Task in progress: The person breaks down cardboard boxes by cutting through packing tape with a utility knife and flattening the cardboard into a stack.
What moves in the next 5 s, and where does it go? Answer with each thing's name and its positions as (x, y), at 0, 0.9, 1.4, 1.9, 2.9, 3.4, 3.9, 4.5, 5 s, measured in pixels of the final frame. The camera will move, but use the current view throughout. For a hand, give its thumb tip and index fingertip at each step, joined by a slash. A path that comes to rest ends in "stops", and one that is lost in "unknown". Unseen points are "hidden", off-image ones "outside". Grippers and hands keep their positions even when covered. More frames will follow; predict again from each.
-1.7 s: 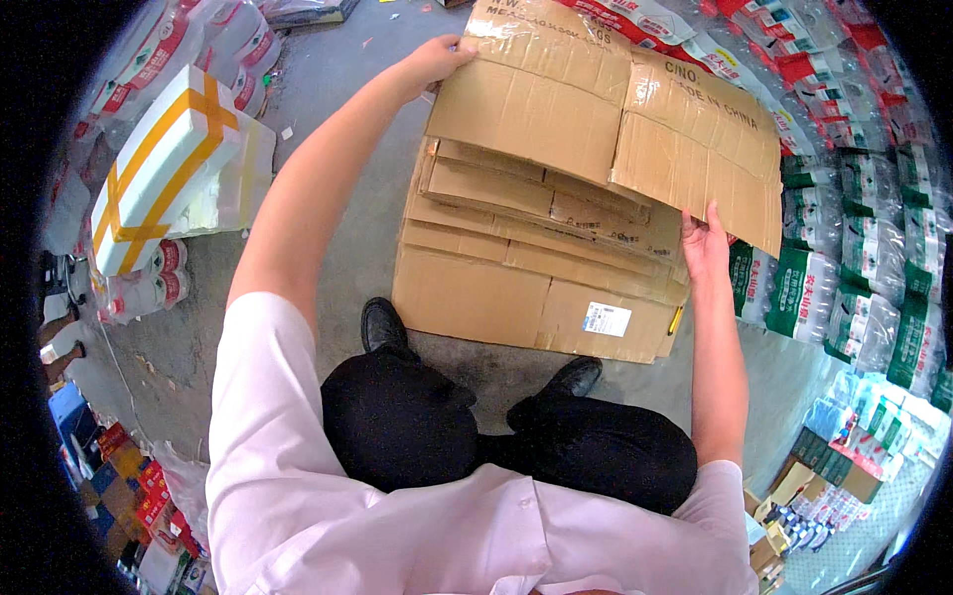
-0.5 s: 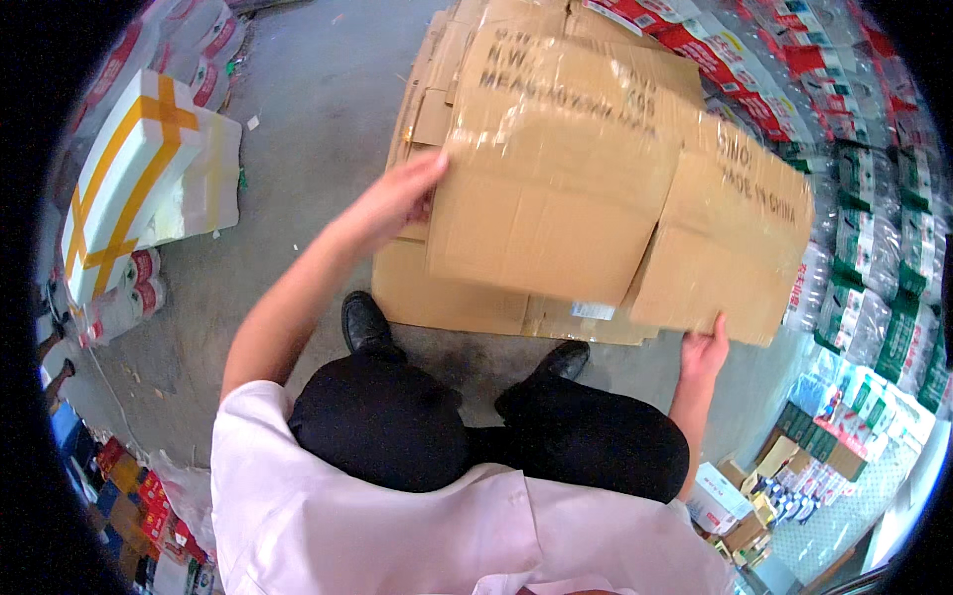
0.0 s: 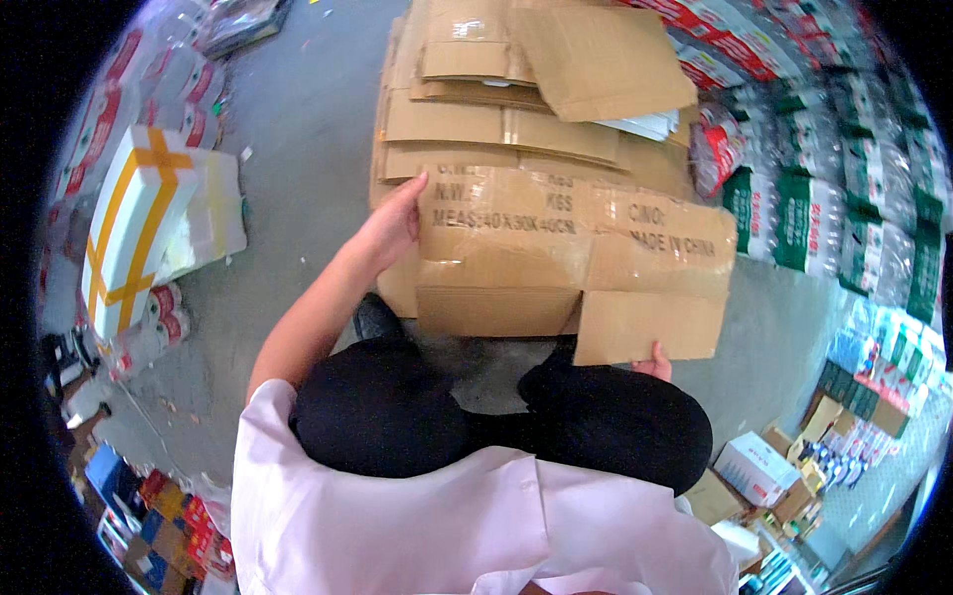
flattened brown box with black print: (573, 256) (557, 236) (563, 240) (548, 172) (540, 123) (527, 127) (531, 124) (528, 132) (510, 134)
bundle of flattened cardboard pieces: (499, 74) (529, 72) (542, 66) (534, 63) (496, 47) (496, 47) (496, 47) (501, 42) (481, 52)
small creased brown cardboard sheet: (599, 59) (599, 59) (613, 65) (624, 62) (612, 53) stops
left hand: (422, 176)/(444, 181) (413, 103)/(421, 99) (398, 71)/(409, 68) (397, 69)/(411, 71) (411, 146)/(406, 163) (395, 150)/(370, 116) (390, 132)/(375, 100) (417, 101)/(398, 93) (397, 104)/(384, 98)
right hand: (661, 341)/(642, 332) (645, 332)/(638, 316) (654, 331)/(645, 317) (634, 223)/(626, 215) (626, 147)/(625, 134) (643, 153)/(640, 145) (656, 157)/(646, 158) (636, 160)/(634, 163) (624, 162)/(625, 161)

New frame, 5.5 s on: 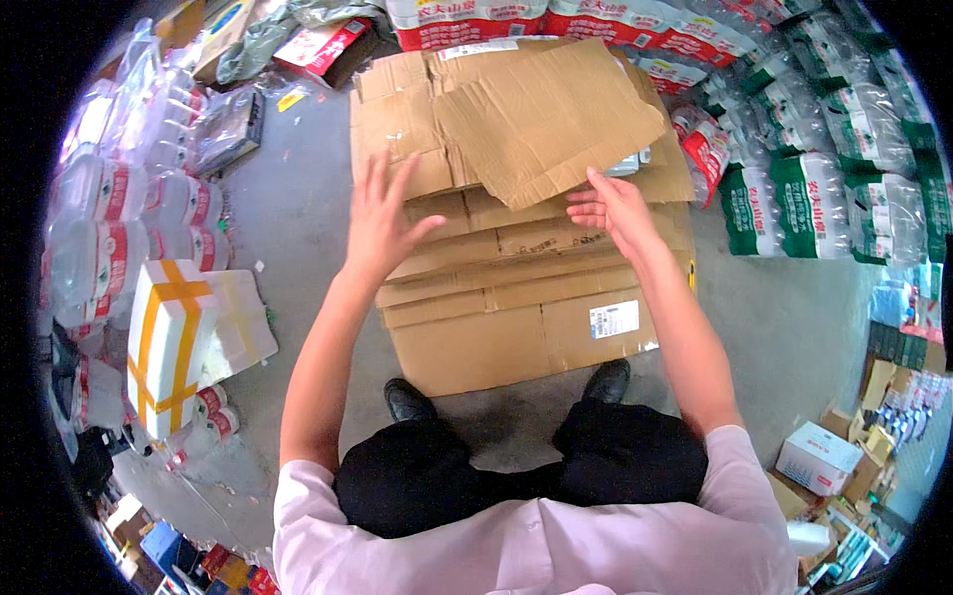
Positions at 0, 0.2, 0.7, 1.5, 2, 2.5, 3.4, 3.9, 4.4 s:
small creased brown cardboard sheet: (548, 122) (527, 105) (432, 86) (407, 81) (658, 131) stops
red printed porridge carton: (328, 49) (328, 49) (328, 49) (328, 49) (328, 49) (318, 46) (247, 158) (275, 199) (485, 201)
left hand: (432, 215)/(406, 155) (443, 206)/(414, 145) (418, 158)/(395, 124) (391, 138)/(387, 126) (336, 91)/(319, 64) (305, 72)/(299, 73) (160, 134)/(165, 133) (141, 174)/(154, 158) (312, 184)/(332, 175)
right hand: (592, 173)/(583, 185) (552, 150)/(548, 164) (474, 131)/(464, 156) (452, 123)/(458, 88) (462, 138)/(457, 108) (468, 142)/(463, 113) (454, 107)/(456, 75) (573, 197)/(572, 168) (645, 232)/(611, 204)

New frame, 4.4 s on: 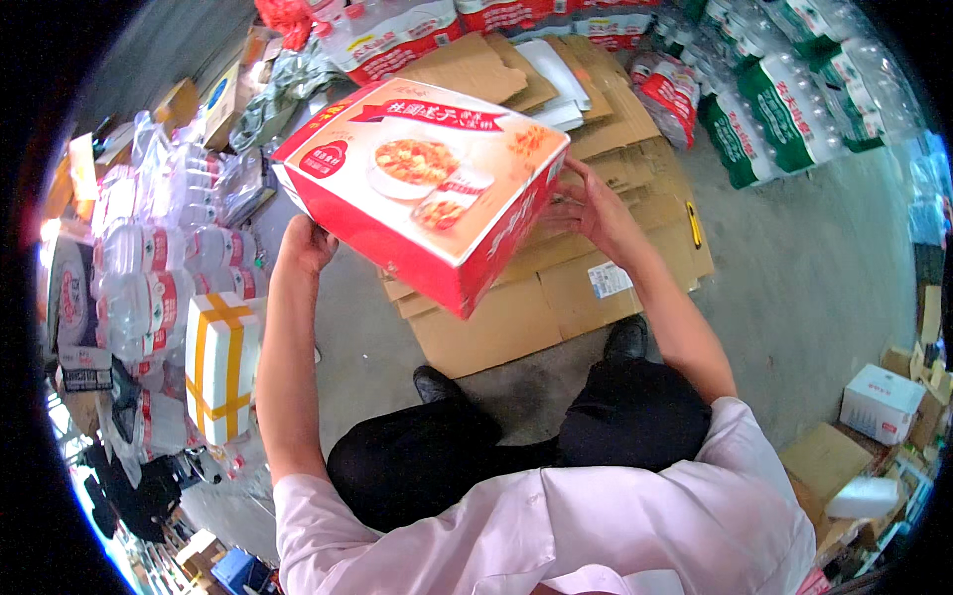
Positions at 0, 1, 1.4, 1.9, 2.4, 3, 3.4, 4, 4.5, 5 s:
red printed porridge carton: (421, 186) (490, 174) (512, 189) (497, 253) (521, 257) (503, 248) (483, 243) (517, 304) (518, 326) (486, 242)
yellow utility knife: (694, 225) (694, 225) (694, 225) (694, 225) (694, 225) (694, 225) (694, 225) (707, 217) (586, 233) (606, 180)
left hand: (309, 212)/(324, 201) (373, 247)/(386, 235) (425, 301)/(431, 295) (475, 310)/(475, 304) (446, 323)/(451, 318) (454, 258)/(437, 204) (416, 233)/(406, 199) (445, 259)/(437, 250) (464, 274)/(459, 285) (423, 253)/(410, 245)
right hand: (582, 173)/(554, 160) (641, 180)/(600, 174) (678, 181)/(642, 169) (601, 266)/(586, 160) (586, 289)/(570, 169) (558, 282)/(522, 181) (696, 221)/(709, 211) (699, 237)/(705, 236) (588, 258)/(588, 258) (617, 215)/(617, 211)

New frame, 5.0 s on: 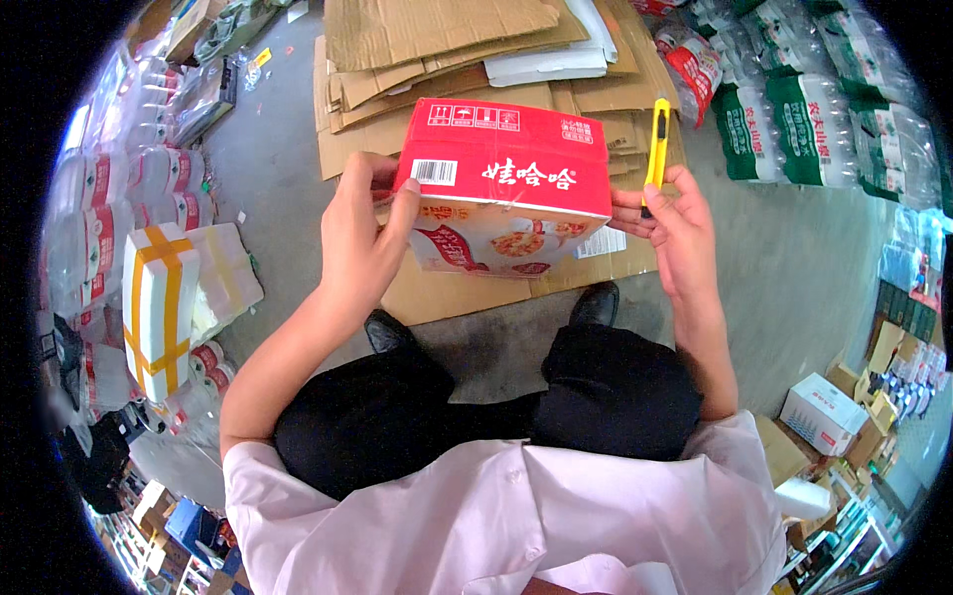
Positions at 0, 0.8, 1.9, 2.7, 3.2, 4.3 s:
red printed porridge carton: (503, 186) (451, 222) (451, 208) (481, 216) (488, 210) (530, 205)
yellow utility knife: (657, 149) (329, 222) (357, 198) (554, 194) (641, 195) (653, 192)
left hand: (413, 186)/(397, 174) (431, 262)/(416, 227) (427, 257)/(410, 221) (416, 256)/(401, 220) (401, 228)/(392, 215) (498, 199)/(517, 147)
right hand: (646, 185)/(644, 180) (500, 205)/(492, 176) (526, 225)/(532, 209) (622, 236)/(629, 226) (645, 235)/(642, 221) (623, 219)/(621, 190)

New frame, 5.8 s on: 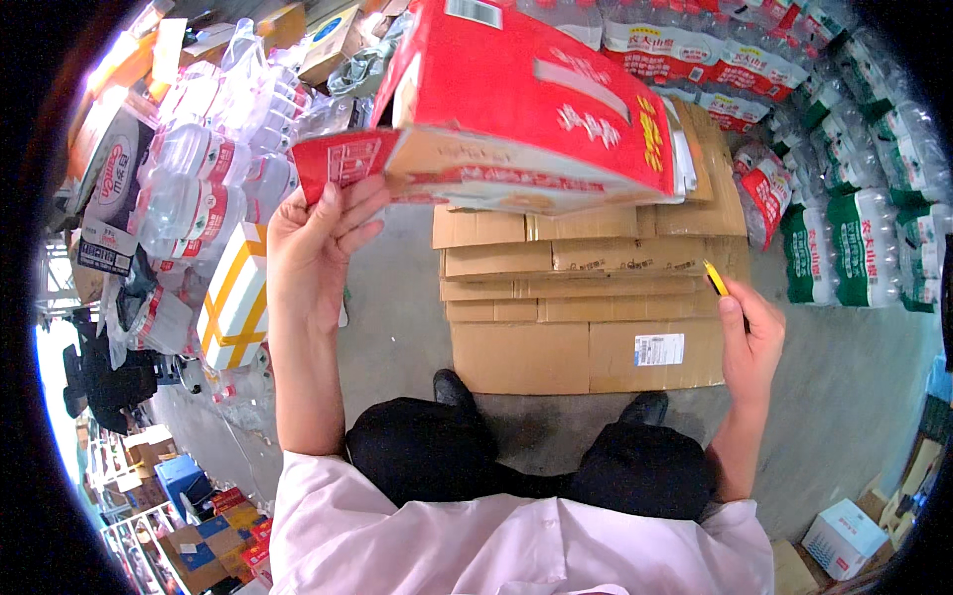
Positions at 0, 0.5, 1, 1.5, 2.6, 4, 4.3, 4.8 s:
red printed porridge carton: (514, 112) (532, 284) (548, 346) (577, 285) (576, 299) (584, 326) (561, 399) (563, 378)
yellow utility knife: (719, 284) (631, 286) (621, 332) (661, 280) (678, 349) (623, 270) (581, 265) (667, 267)
left hand: (313, 176)/(353, 165) (442, 287)/(460, 316) (523, 325)/(510, 359) (500, 280)/(494, 314) (560, 311)/(545, 328) (533, 338)/(529, 331) (554, 362)/(583, 344) (549, 357)/(564, 335)
right hand: (723, 297)/(721, 279) (649, 303)/(637, 307) (634, 336)/(626, 330) (673, 289)/(662, 283) (686, 349)/(679, 343) (631, 281)/(625, 261) (590, 276)/(578, 255) (672, 284)/(667, 262)

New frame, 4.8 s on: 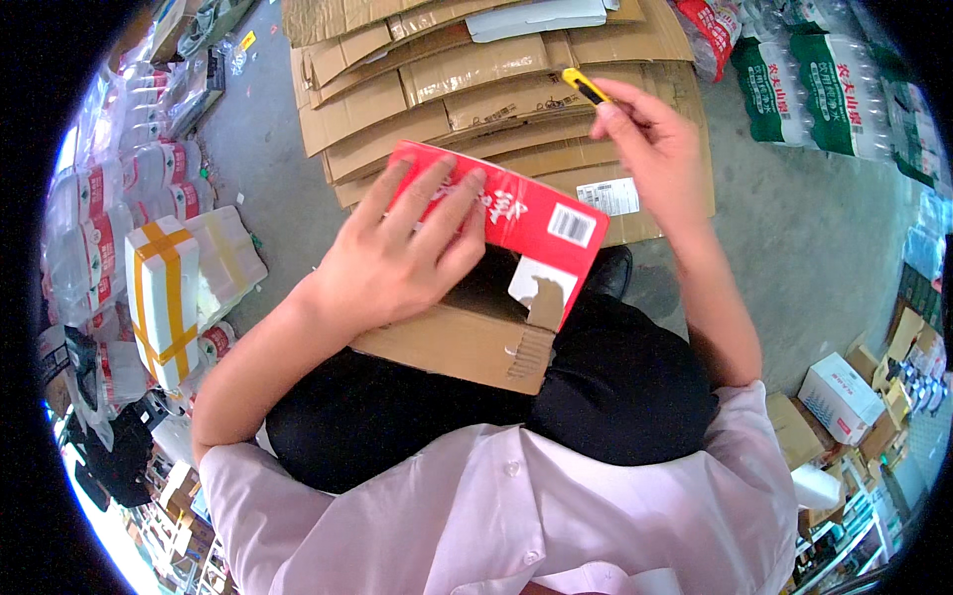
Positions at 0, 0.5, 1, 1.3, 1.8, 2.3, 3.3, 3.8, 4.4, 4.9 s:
red printed porridge carton: (476, 268) (473, 199) (465, 189) (469, 183) (484, 193) (490, 188) (495, 182) (495, 180) (489, 166) (464, 134)
yellow utility knife: (590, 92) (630, 178) (583, 143) (582, 130) (610, 151) (611, 154) (606, 100) (591, 78) (698, 135) (666, 111)
left hand: (451, 245)/(462, 211) (401, 170)/(422, 117) (373, 169)/(387, 118) (383, 164)/(393, 120) (412, 165)/(442, 104) (458, 184)/(509, 154) (466, 191)/(514, 149) (462, 188)/(506, 151) (429, 163)/(486, 113) (370, 141)/(394, 62)
right hand: (601, 112)/(588, 86) (626, 184)/(622, 157) (597, 161)/(594, 133) (607, 146)/(610, 130) (631, 167)/(629, 140) (630, 174)/(631, 143) (637, 93)/(617, 87) (610, 66)/(599, 65) (706, 131)/(682, 131) (652, 135)/(643, 93)

